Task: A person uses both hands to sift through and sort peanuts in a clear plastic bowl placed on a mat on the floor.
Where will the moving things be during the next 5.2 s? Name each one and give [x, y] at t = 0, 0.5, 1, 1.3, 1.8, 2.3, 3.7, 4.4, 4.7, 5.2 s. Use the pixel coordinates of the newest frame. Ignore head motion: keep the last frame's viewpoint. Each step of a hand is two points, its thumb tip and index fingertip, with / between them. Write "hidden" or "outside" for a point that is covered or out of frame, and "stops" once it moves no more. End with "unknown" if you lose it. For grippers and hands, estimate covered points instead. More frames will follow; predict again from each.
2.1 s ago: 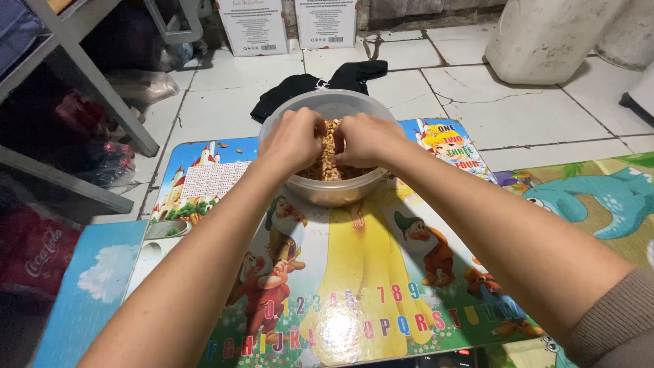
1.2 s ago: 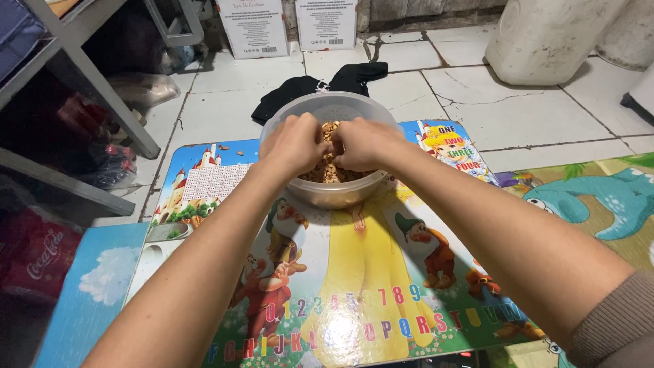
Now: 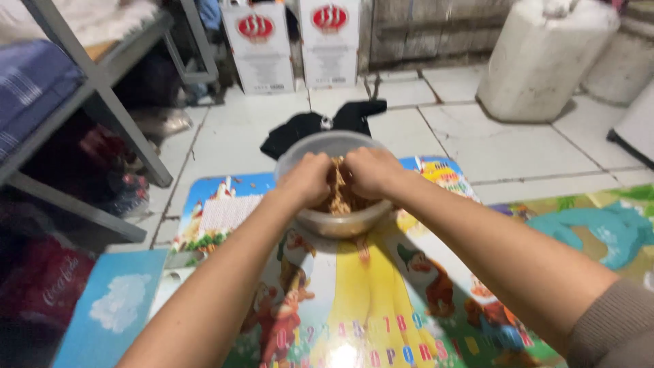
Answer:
left hand: [326, 182]/[328, 178] [324, 206]/[321, 187] [335, 204]/[322, 169] [344, 216]/[336, 203] [330, 188]/[328, 187] [333, 196]/[329, 196] [336, 184]/[328, 191] [332, 174]/[320, 171] [321, 179]/[321, 183] [333, 184]/[328, 180]
right hand: [353, 181]/[349, 180] [362, 215]/[346, 167] [349, 204]/[347, 169] [355, 207]/[352, 197] [353, 184]/[353, 186] [355, 190]/[349, 190] [340, 186]/[347, 186] [341, 193]/[344, 188] [343, 188]/[345, 192] [345, 185]/[335, 169]

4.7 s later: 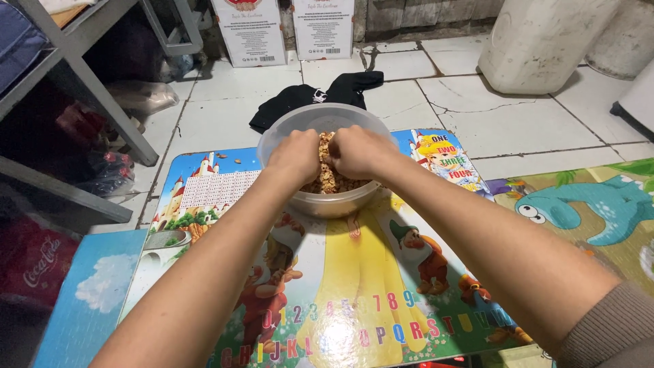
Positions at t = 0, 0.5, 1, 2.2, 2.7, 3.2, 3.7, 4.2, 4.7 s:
left hand: [309, 152]/[309, 157] [321, 156]/[315, 153] [316, 160]/[315, 159] [315, 158]/[313, 162] [303, 163]/[305, 163] [313, 162]/[311, 163] [318, 161]/[321, 163] stops
right hand: [331, 161]/[334, 165] [333, 157]/[323, 140] [344, 168]/[342, 163] [339, 158]/[338, 163] [347, 164]/[350, 159] [345, 167]/[347, 163] [321, 177]/[338, 173] [329, 167]/[335, 167] [335, 163]/[337, 168]

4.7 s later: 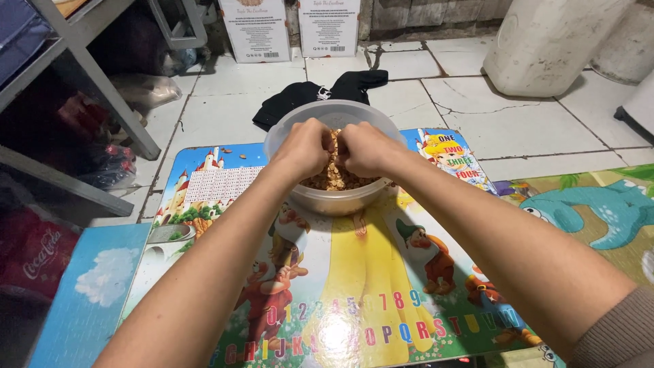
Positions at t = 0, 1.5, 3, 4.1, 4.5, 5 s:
left hand: [325, 157]/[331, 157] [324, 150]/[323, 153] [337, 157]/[325, 157] [337, 136]/[338, 149] [332, 141]/[337, 149] [329, 136]/[328, 154]
right hand: [343, 160]/[345, 164] [349, 149]/[349, 147] [335, 165]/[334, 155] [337, 148]/[338, 152] [341, 146]/[342, 157] [333, 145]/[340, 157]

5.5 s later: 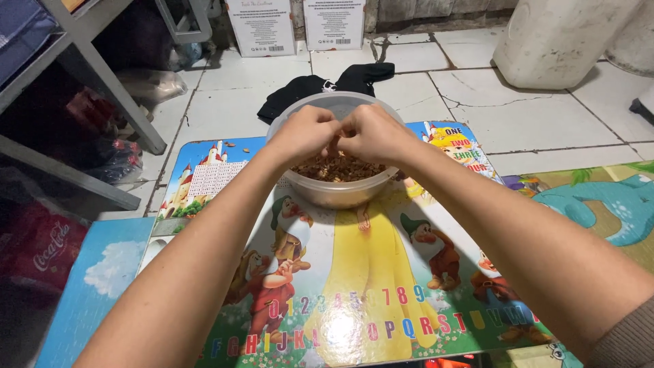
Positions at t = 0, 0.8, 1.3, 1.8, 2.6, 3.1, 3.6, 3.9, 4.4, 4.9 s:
left hand: [337, 132]/[339, 147] [332, 132]/[331, 147] [324, 131]/[321, 143] [337, 145]/[321, 147] [332, 170]/[323, 159] [336, 166]/[326, 156] [321, 155]/[325, 152] [319, 150]/[323, 152] [323, 149]/[326, 154] [330, 153]/[329, 153]
right hand: [334, 140]/[349, 157] [338, 134]/[337, 133] [341, 129]/[334, 131] [350, 137]/[352, 151] [361, 155]/[359, 154] [359, 152]/[358, 157] [358, 147]/[353, 150] [356, 145]/[345, 143] [350, 162]/[347, 157] [356, 163]/[350, 156]

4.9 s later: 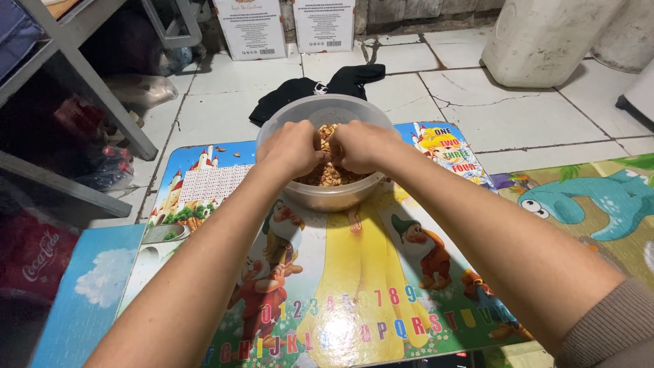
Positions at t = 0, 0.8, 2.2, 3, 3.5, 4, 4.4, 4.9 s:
left hand: [320, 155]/[319, 155] [315, 160]/[309, 158] [313, 157]/[308, 154] [304, 157]/[308, 154] [309, 157]/[312, 151] [326, 156]/[311, 154] [312, 162]/[311, 154] [309, 159]/[320, 157]
right hand: [346, 165]/[339, 158] [344, 157]/[339, 150] [348, 158]/[342, 157] [348, 156]/[339, 152] [341, 155]/[331, 148] [340, 165]/[333, 159] stops

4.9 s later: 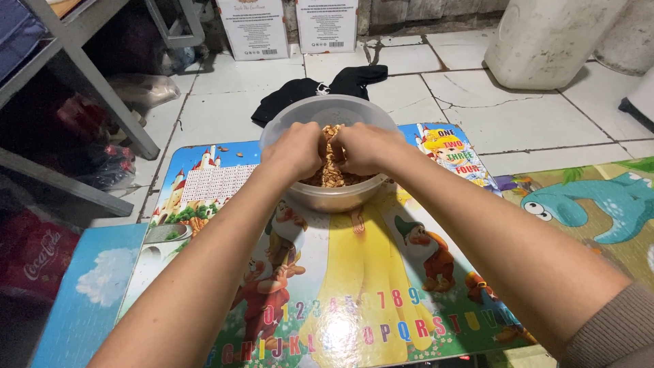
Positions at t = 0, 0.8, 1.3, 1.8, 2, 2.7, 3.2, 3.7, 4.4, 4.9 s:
left hand: [312, 159]/[323, 158] [325, 156]/[318, 147] [314, 161]/[311, 152] [313, 159]/[315, 151] [310, 159]/[312, 154] [313, 142]/[314, 144] [319, 146]/[315, 150] [318, 137]/[313, 134] [308, 144]/[307, 146] [306, 154]/[309, 154]
right hand: [342, 169]/[339, 156] [341, 159]/[335, 154] [350, 164]/[344, 161] [349, 156]/[341, 145] [352, 159]/[344, 154] [351, 148]/[349, 141] [353, 152]/[349, 148] [345, 144]/[348, 137] [347, 145]/[354, 146] [354, 151]/[357, 149]

